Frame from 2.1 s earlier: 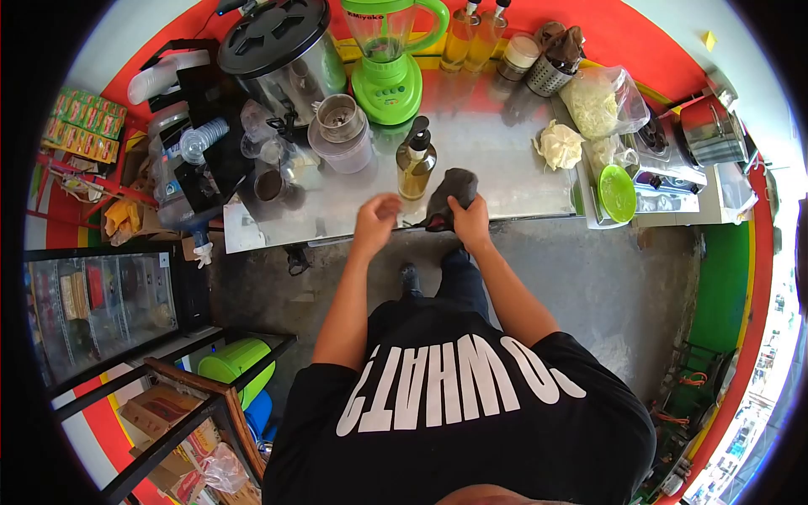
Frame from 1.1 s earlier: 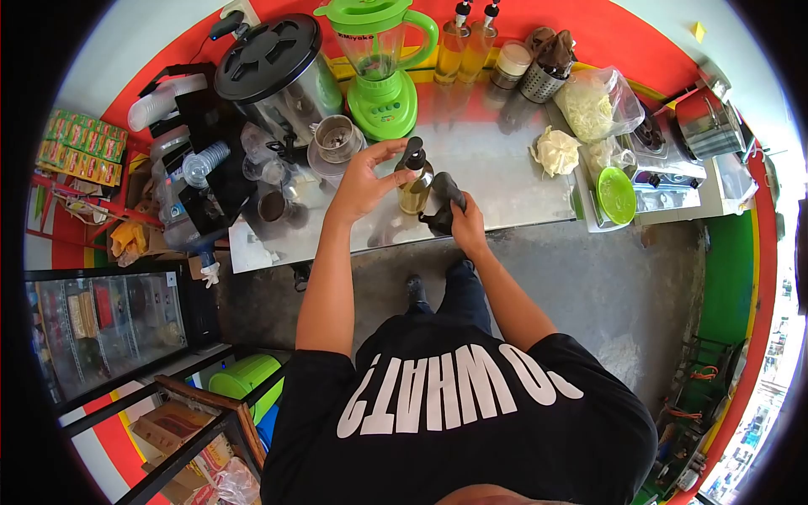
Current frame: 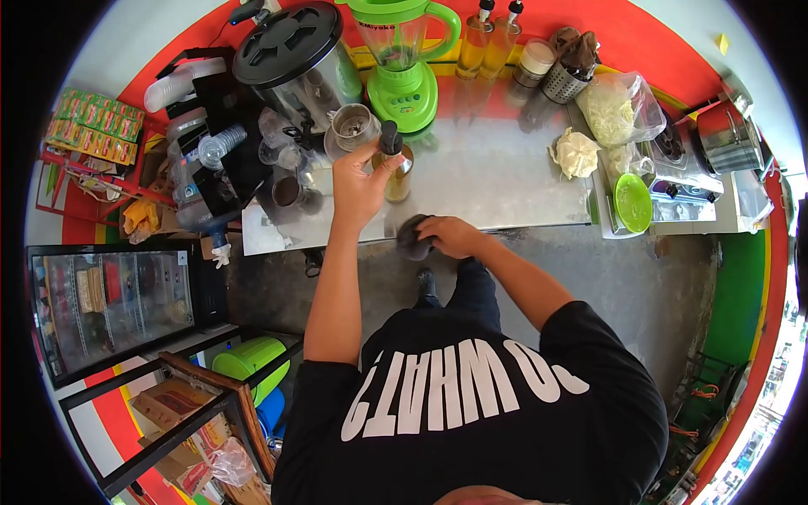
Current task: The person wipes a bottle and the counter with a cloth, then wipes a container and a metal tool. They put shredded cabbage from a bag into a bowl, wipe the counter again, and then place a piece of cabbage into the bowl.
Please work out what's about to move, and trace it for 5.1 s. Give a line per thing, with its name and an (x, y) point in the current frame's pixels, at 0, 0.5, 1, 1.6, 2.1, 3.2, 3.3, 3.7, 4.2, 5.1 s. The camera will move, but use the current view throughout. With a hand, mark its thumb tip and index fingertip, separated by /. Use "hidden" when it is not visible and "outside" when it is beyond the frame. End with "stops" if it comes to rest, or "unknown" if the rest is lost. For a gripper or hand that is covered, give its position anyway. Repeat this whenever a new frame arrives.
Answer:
pump bottle of yellow syrup: (395, 169) (414, 168) (410, 158) (410, 165) stops
dark grey and pink cloth: (414, 236) (443, 184) (433, 203) (409, 170) (406, 167) (407, 179) (413, 178) (408, 176) (409, 181) (407, 201)
left hand: (402, 158)/(396, 143) (418, 156)/(414, 144) (426, 181)/(408, 137) (405, 180)/(402, 143) (401, 177)/(396, 145) (369, 166)/(374, 138) (373, 167)/(374, 137) (388, 173)/(382, 142) (399, 171)/(389, 140) (406, 170)/(401, 142)
right hand: (431, 240)/(417, 233) (450, 208)/(447, 187) (460, 201)/(448, 191) (415, 181)/(429, 145) (416, 173)/(430, 138) (409, 179)/(420, 140) (410, 182)/(425, 141) (399, 169)/(416, 135) (403, 166)/(409, 140) (407, 204)/(418, 155)

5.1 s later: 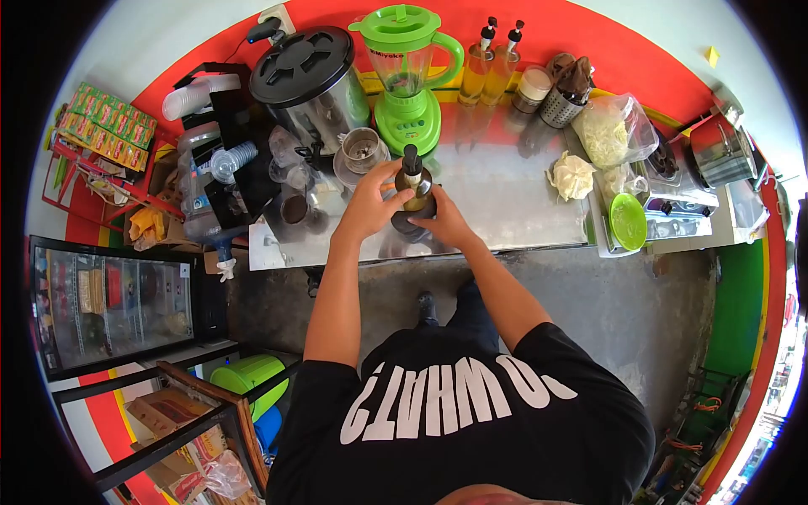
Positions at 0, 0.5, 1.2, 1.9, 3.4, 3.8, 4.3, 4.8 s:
pump bottle of yellow syrup: (413, 187) (416, 190) (411, 186) (416, 191) (388, 218) (420, 197) (432, 177) (439, 179)
dark grey and pink cloth: (412, 222) (433, 203) (428, 192) (434, 215) (520, 175) (459, 215) (441, 171) (451, 182)
left hand: (411, 192)/(407, 165) (415, 197)/(413, 172) (422, 198)/(412, 182) (427, 183)/(415, 167) (385, 201)/(382, 198) (425, 180)/(424, 177) (459, 171)/(439, 163) (452, 184)/(424, 149)
right hand: (411, 224)/(422, 178) (427, 224)/(442, 182) (418, 223)/(439, 175) (438, 222)/(435, 199) (502, 184)/(513, 167) (444, 231)/(441, 215) (461, 157)/(441, 156) (447, 200)/(449, 156)

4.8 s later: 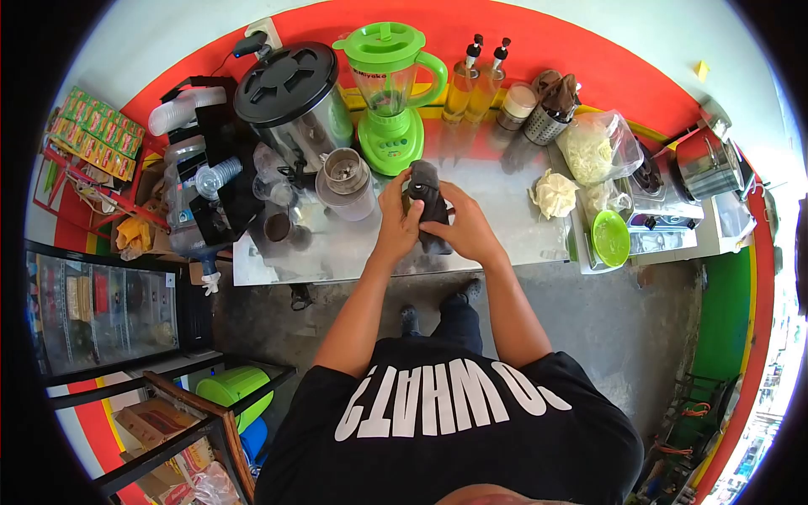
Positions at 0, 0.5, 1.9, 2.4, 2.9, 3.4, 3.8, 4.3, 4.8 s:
dark grey and pink cloth: (431, 206) (425, 216) (409, 226) (411, 223) (416, 243) (427, 251) (414, 250) (425, 216) (435, 230)
left hand: (432, 207)/(405, 171) (415, 231)/(404, 189) (392, 215)/(399, 194) (405, 219)/(400, 193) (385, 198)/(411, 193) (424, 236)/(393, 205) (428, 226)/(406, 196) (435, 203)/(431, 190) (424, 197)/(424, 191)
right hand: (426, 224)/(429, 179) (430, 208)/(447, 180) (422, 214)/(423, 188) (423, 213)/(421, 195) (418, 210)/(422, 190) (421, 209)/(422, 185) (431, 258)/(431, 236) (418, 238)/(433, 192) (456, 244)/(436, 228)

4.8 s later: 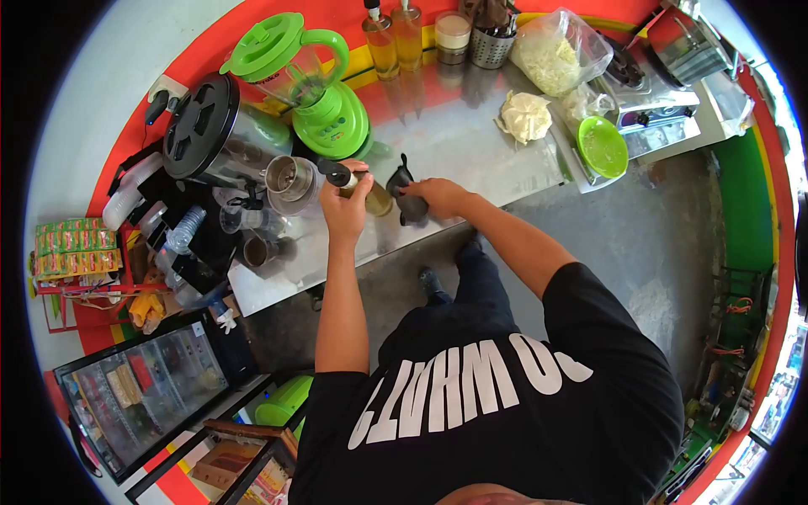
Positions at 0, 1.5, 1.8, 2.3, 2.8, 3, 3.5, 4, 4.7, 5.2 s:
pump bottle of yellow syrup: (362, 191) (305, 296) (312, 280) (362, 218) (399, 113) (401, 90) (372, 63) (358, 60) (349, 51) (352, 52)
dark grey and pink cloth: (408, 196) (407, 209) (411, 265) (473, 176) (466, 124) stops
left hand: (367, 174)/(364, 169) (284, 285)/(287, 283) (291, 266)/(294, 264) (349, 189)/(352, 189) (402, 89)/(401, 93) (405, 66)/(404, 69) (390, 70)/(355, 64) (376, 55)/(340, 58) (370, 50)/(343, 52) (402, 117)/(375, 105)
right hand: (431, 204)/(406, 194) (403, 241)/(397, 218) (410, 255)/(399, 247) (463, 207)/(462, 179) (427, 139)/(414, 103) (403, 118)/(392, 87) (372, 85)/(381, 59) (374, 84)/(376, 58) (389, 94)/(382, 83) (451, 145)/(453, 108)

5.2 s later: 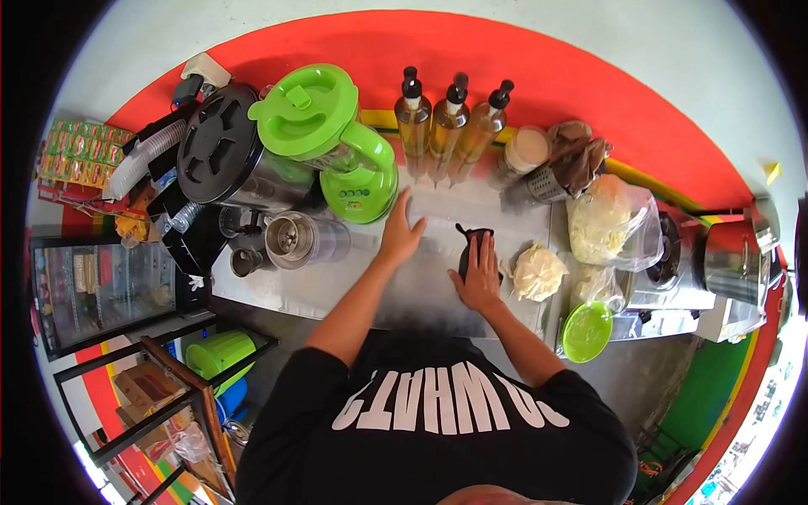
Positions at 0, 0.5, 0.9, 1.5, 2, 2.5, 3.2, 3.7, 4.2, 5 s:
dark grey and pink cloth: (476, 255) (414, 226) (330, 294) (268, 300) (320, 350) (416, 334) (442, 268) (460, 222) (444, 224) (474, 211)
small round container with cream lid: (526, 149) (526, 149) (526, 149) (526, 149) (526, 149) (526, 149) (526, 143) (526, 137) (502, 165) (457, 265)
left hand: (425, 219)/(407, 189) (337, 318)/(325, 301) (299, 341)/(284, 326) (278, 336)/(267, 322) (330, 342)/(333, 335) (407, 302)/(414, 303) (427, 247)/(428, 235) (452, 205)/(454, 195) (437, 207)/(442, 203) (465, 226)/(473, 209)
right hand: (454, 268)/(478, 234) (392, 230)/(413, 201) (322, 303)/(331, 276) (270, 304)/(264, 284) (315, 336)/(308, 329) (459, 323)/(464, 309) (508, 163)/(528, 133) (513, 157)/(523, 122) (505, 182)/(505, 139) (481, 245)/(485, 219)

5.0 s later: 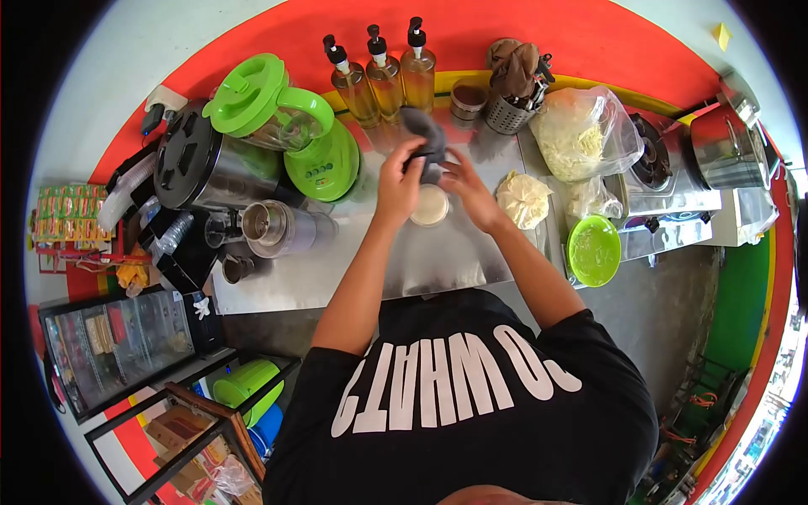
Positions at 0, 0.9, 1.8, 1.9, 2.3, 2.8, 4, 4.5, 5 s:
dark grey and pink cloth: (424, 143) (424, 194) (427, 191) (438, 197) (415, 181) (409, 139) (435, 119) (451, 124) (443, 151)
small round container with cream lid: (428, 205) (425, 215) (425, 216) (426, 217) (422, 213) (419, 187) (441, 166) (418, 142) (401, 129)
left hand: (420, 160)/(424, 142) (443, 227)/(413, 192) (442, 233)/(423, 193) (443, 232)/(428, 189) (441, 215)/(415, 179) (419, 174)/(405, 152) (445, 150)/(410, 118) (426, 130)/(399, 97) (378, 121)/(395, 102)
right hand: (444, 176)/(443, 153) (427, 203)/(427, 185) (431, 196)/(431, 182) (439, 208)/(440, 186) (428, 176)/(414, 180) (434, 145)/(410, 149) (464, 92)/(430, 104) (454, 122)/(446, 106) (435, 174)/(454, 127)

